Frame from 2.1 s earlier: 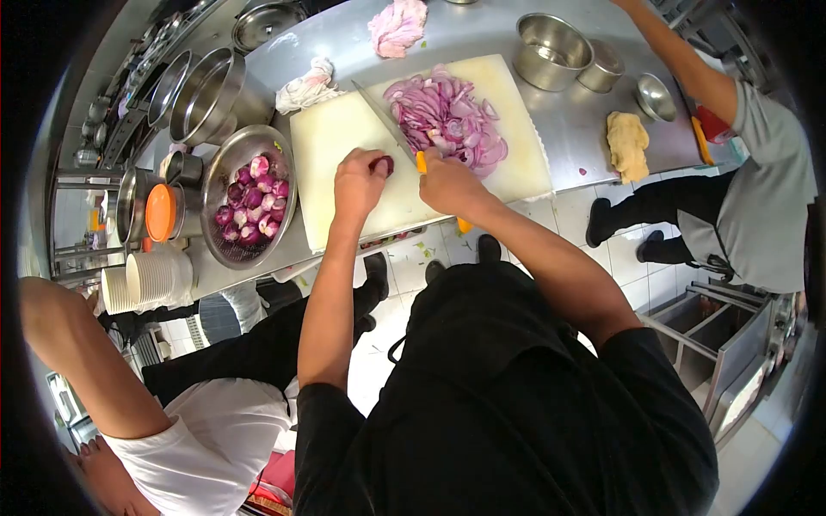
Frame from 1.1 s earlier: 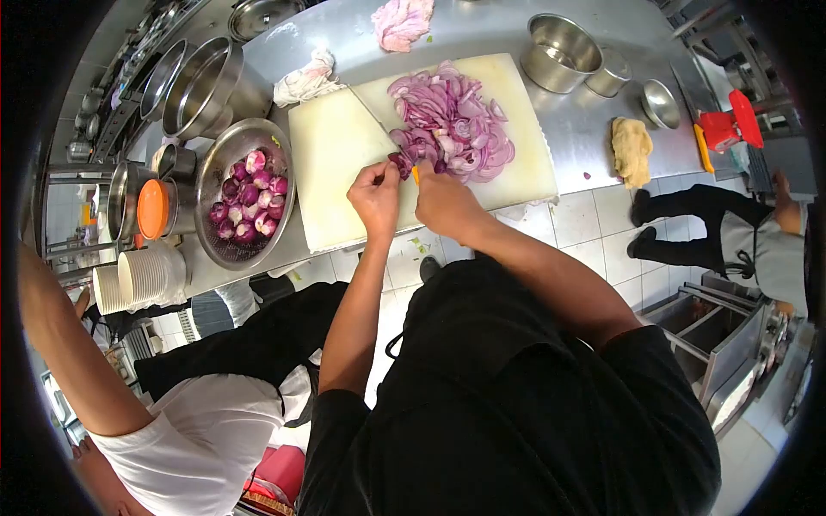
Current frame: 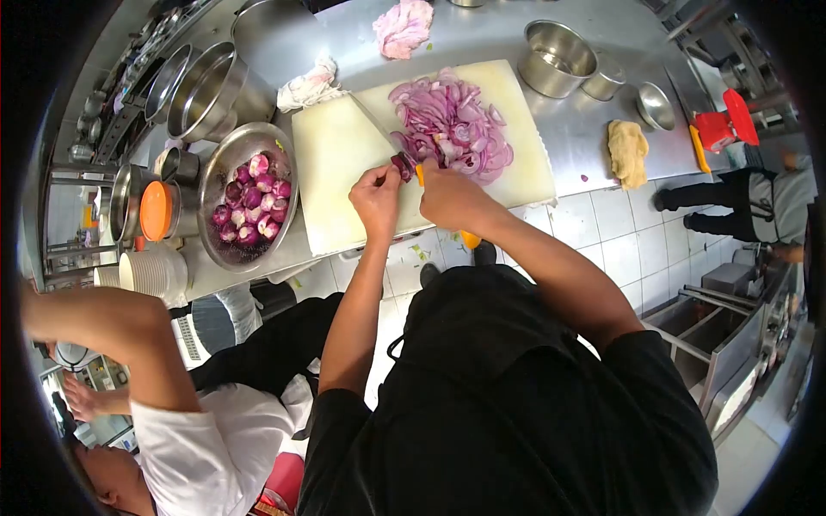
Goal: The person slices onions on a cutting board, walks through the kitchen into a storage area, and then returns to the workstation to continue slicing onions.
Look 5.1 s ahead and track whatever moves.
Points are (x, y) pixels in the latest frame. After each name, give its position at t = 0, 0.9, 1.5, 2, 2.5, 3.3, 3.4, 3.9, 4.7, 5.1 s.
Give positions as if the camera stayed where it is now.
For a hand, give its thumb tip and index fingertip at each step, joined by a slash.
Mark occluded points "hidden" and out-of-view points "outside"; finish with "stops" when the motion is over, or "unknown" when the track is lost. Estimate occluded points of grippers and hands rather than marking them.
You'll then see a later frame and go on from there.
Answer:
chef's knife with orange handle: (408, 160) (410, 172) (409, 174) (400, 162) (407, 172) (407, 172) (407, 172) (403, 168) (410, 173) (412, 177)
right hand: (432, 200)/(435, 179) (434, 211)/(438, 192) (433, 215)/(438, 194) (429, 205)/(432, 186) (434, 216)/(436, 191) (431, 207)/(435, 193) (430, 207)/(435, 193) (423, 201)/(430, 183) (432, 205)/(439, 190) (434, 209)/(442, 194)

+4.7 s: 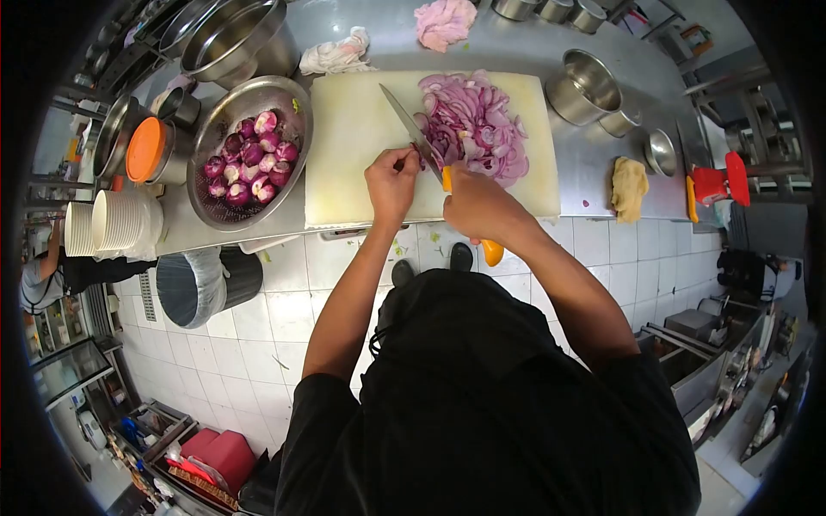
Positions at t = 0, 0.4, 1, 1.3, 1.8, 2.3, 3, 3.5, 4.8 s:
chef's knife with orange handle: (435, 161) (435, 166) (427, 160) (430, 141) (419, 175) (437, 161) (425, 168) (401, 178) (398, 144)
left hand: (413, 154)/(411, 153) (412, 154)/(411, 151) (413, 154)/(412, 152) (420, 155)/(416, 148) (293, 171)/(279, 158) (264, 159)/(251, 140) (389, 154)/(388, 140) (374, 161)/(369, 147) (358, 154)/(359, 131)
right hand: (453, 198)/(459, 185) (452, 203)/(460, 190) (439, 194)/(448, 180) (445, 164)/(450, 148) (433, 204)/(435, 189) (443, 199)/(453, 189) (428, 198)/(444, 187) (408, 211)/(423, 199) (399, 176)/(414, 164)

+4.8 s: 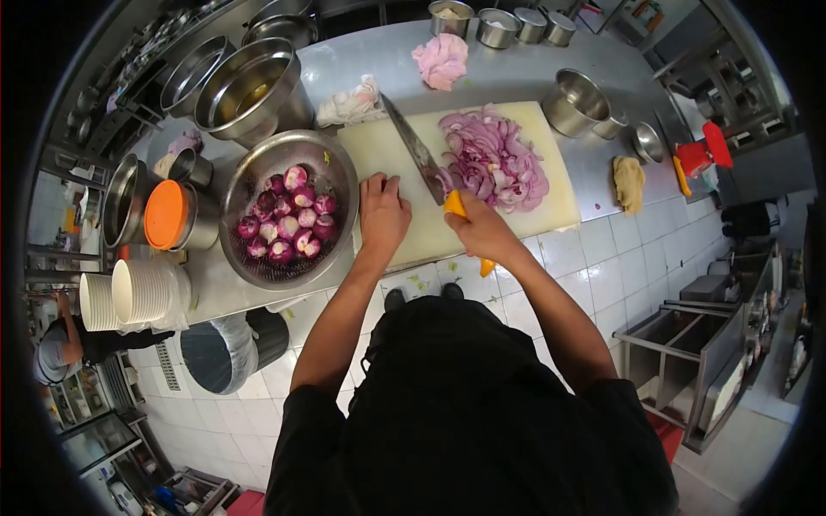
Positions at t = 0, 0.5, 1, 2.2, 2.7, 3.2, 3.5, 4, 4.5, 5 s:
chef's knife with orange handle: (440, 187) (487, 195) (464, 202) (450, 183) (447, 189) (447, 185) (445, 187) (442, 188) (459, 186) (457, 194)
small peeled red onion: hidden (437, 177) (424, 205) (436, 196) stops
left hand: (399, 200)/(397, 179) (437, 184)/(446, 169) (423, 217)/(422, 206) (428, 199)/(428, 194) stops
right hand: (449, 216)/(456, 203) (496, 226)/(499, 220) (471, 228)/(480, 219) (460, 210)/(468, 202) (454, 221)/(464, 210) (457, 213)/(466, 203) (454, 218)/(461, 208) (453, 216)/(461, 206) (466, 215)/(474, 201) (467, 221)/(472, 207)

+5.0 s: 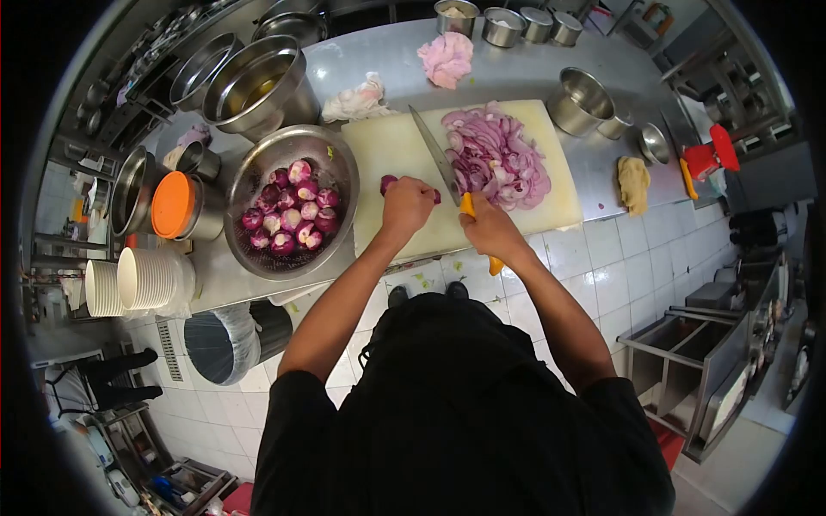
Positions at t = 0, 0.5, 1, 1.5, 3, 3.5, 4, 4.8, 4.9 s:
red onion half: (390, 186) (390, 186) (390, 186) (390, 186) (400, 186) (431, 194) stops
left hand: (431, 196)/(431, 193) (438, 196)/(436, 198) (437, 197)/(437, 198) (435, 195)/(438, 197) (407, 191)/(402, 173) (427, 198)/(425, 187) stops

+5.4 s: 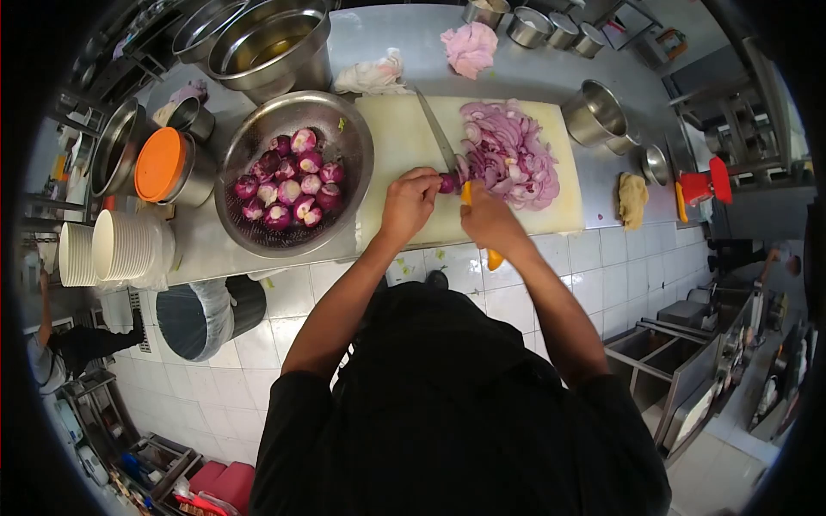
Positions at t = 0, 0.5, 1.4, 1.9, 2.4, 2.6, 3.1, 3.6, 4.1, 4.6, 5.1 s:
chef's knife with orange handle: (460, 177) (462, 182) (471, 184) (462, 186) (467, 180) (456, 182) (465, 185) (458, 176) (455, 174) (452, 183) (467, 207)
right hand: (466, 208)/(472, 196) (470, 215)/(477, 204) (478, 213)/(485, 203) (468, 218)/(474, 208) (474, 207)/(481, 199) (461, 212)/(470, 201) (472, 214)/(477, 204) (464, 206)/(471, 195) (462, 205)/(469, 192) (457, 213)/(466, 197) (475, 237)/(482, 229)

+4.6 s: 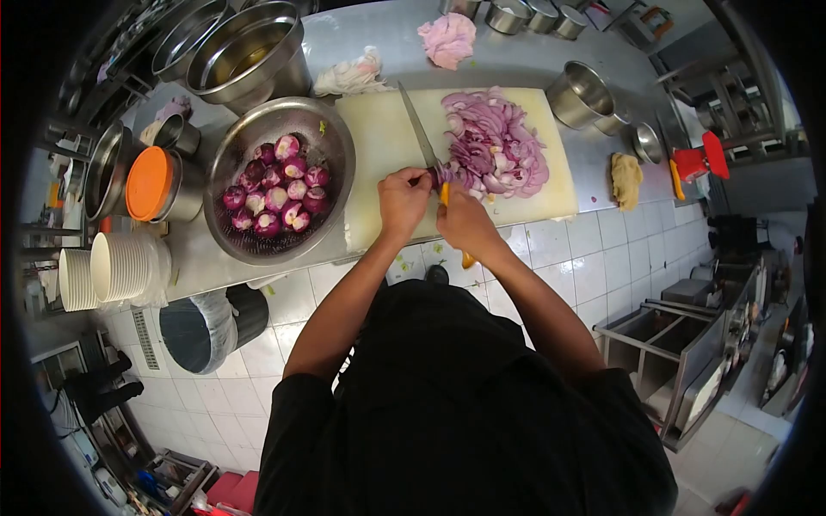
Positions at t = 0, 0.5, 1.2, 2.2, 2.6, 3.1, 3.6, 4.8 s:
chef's knife with orange handle: (438, 177) (453, 199) (444, 164) (456, 182) (458, 184) (452, 179) (441, 181) (482, 164)
small peeled red onion: hidden hidden hidden hidden (402, 171) (421, 174) (420, 173) (435, 159)
left hand: (427, 174)/(428, 174) (426, 176)/(428, 176) (430, 174)/(429, 172) (316, 212)/(313, 187) (402, 191)/(402, 163) (417, 187)/(414, 170) (415, 180)/(411, 167) (426, 166)/(422, 139)
right hand: (444, 206)/(453, 190) (463, 230)/(470, 221) (447, 187)/(456, 181) (462, 212)/(470, 202) (462, 212)/(471, 206) (458, 209)/(469, 199) (449, 213)/(460, 200) (482, 190)/(486, 188)

